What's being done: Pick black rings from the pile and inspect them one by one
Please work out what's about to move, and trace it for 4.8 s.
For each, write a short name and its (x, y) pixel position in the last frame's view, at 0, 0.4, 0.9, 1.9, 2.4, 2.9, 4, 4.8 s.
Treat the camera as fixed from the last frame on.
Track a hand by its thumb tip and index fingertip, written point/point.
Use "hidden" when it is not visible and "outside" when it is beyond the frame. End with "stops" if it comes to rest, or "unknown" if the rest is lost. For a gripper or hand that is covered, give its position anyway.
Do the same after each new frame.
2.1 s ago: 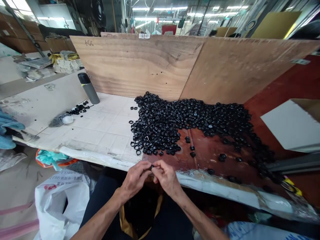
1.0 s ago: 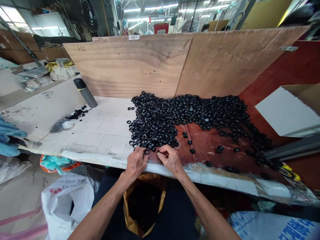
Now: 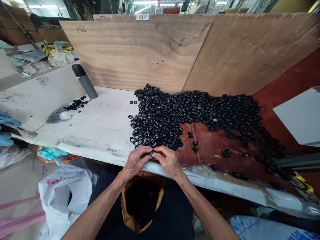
left hand: (151, 156)/(153, 152) (152, 156)/(153, 152) (152, 155)/(153, 151) (149, 161)/(152, 156) (149, 152)/(153, 148) (148, 149)/(147, 150) (157, 154)/(156, 149) (156, 156)/(157, 151)
right hand: (154, 153)/(153, 153) (154, 154)/(152, 152) (154, 152)/(153, 150) (153, 159)/(151, 159) (161, 152)/(158, 148) (162, 151)/(162, 147) (160, 153)/(162, 153) (160, 153)/(158, 152)

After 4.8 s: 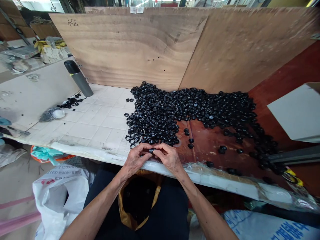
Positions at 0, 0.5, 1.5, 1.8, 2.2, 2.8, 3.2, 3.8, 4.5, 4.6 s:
black plastic ring: (150, 151) (152, 150) (151, 150) (151, 150) (150, 153) (151, 150) (150, 150) (143, 167) hidden hidden
left hand: (151, 154)/(152, 149) (152, 154)/(152, 149) (152, 153)/(151, 148) (152, 153)/(152, 148) (152, 155)/(153, 151) (152, 153)/(151, 149) (151, 155)/(151, 150) (141, 171)/(145, 165) (135, 149)/(134, 145) (138, 149)/(139, 145)
right hand: (155, 150)/(154, 150) (155, 151)/(154, 150) (153, 152)/(152, 148) (154, 152)/(153, 149) (152, 150)/(156, 157) (153, 152)/(156, 158) (154, 152)/(153, 154) (146, 167)/(146, 170) (167, 146)/(168, 143) (164, 146)/(164, 143)

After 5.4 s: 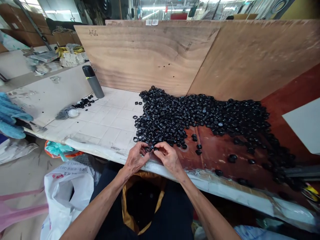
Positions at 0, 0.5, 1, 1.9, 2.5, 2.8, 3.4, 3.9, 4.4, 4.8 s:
black plastic ring: (149, 149) (149, 151) (151, 151) (150, 150) (144, 168) (144, 171) hidden hidden hidden hidden
black plastic ring: hidden hidden hidden hidden (171, 153) (171, 153) (171, 153) (172, 151) (161, 153) (156, 155)
left hand: (148, 153)/(148, 147) (149, 155)/(148, 147) (150, 155)/(151, 151) (149, 154)/(149, 149) (145, 172)/(145, 167) (145, 177)/(145, 170) (143, 186)/(153, 184) (172, 157)/(171, 152) (159, 153)/(163, 148) (154, 154)/(154, 151)
right hand: (155, 153)/(154, 150) (154, 152)/(151, 150) (153, 149)/(153, 155) (153, 153)/(153, 154) (147, 170)/(146, 169) (147, 173)/(146, 173) (148, 175)/(151, 184) (181, 151)/(180, 148) (166, 154)/(166, 152) (157, 159)/(156, 155)

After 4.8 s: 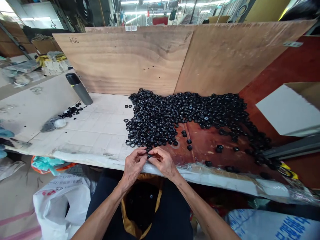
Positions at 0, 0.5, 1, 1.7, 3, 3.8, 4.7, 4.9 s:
black plastic ring: (148, 155) (147, 153) (149, 155) (149, 158) (148, 158) (144, 169) hidden hidden
left hand: (147, 155)/(146, 152) (147, 155)/(146, 150) (149, 158)/(148, 153) (149, 159)/(151, 155) (148, 161)/(149, 156) (144, 173)/(145, 168) (143, 151)/(147, 147) (143, 149)/(147, 148)
right hand: (150, 159)/(149, 156) (153, 156)/(153, 153) (152, 156)/(150, 153) (151, 153)/(152, 161) (152, 157)/(152, 161) (147, 170)/(147, 172) (150, 150)/(149, 147) (150, 149)/(150, 148)

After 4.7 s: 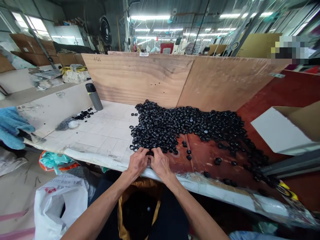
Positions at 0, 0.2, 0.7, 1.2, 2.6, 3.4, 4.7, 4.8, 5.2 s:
right hand: (152, 155)/(151, 152) (152, 154)/(152, 153) (153, 155)/(151, 151) (151, 156)/(150, 154) (151, 154)/(151, 161) (149, 158)/(148, 160) (158, 153)/(156, 151) (156, 154)/(154, 150) (153, 157)/(152, 154)

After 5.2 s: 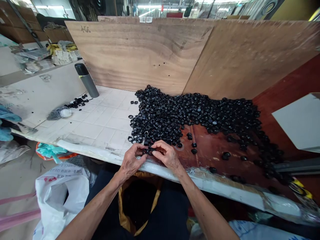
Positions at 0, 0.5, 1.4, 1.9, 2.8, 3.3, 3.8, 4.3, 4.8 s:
black plastic ring: (146, 151) (148, 152) (148, 152) (148, 150) (143, 150) (143, 159) (150, 170) hidden hidden
left hand: (146, 155)/(145, 149) (148, 157)/(146, 151) (148, 156)/(148, 152) (146, 154)/(147, 150) (140, 152)/(143, 149) (141, 161)/(144, 159) (148, 174)/(150, 171) (139, 196)/(149, 196) (148, 158)/(145, 155)
right hand: (154, 152)/(152, 149) (152, 152)/(153, 153) (151, 152)/(148, 150) (150, 151)/(147, 147) (145, 155)/(146, 155) (145, 160)/(145, 159) (151, 172)/(151, 173) (148, 184)/(149, 191) (175, 149)/(179, 145)

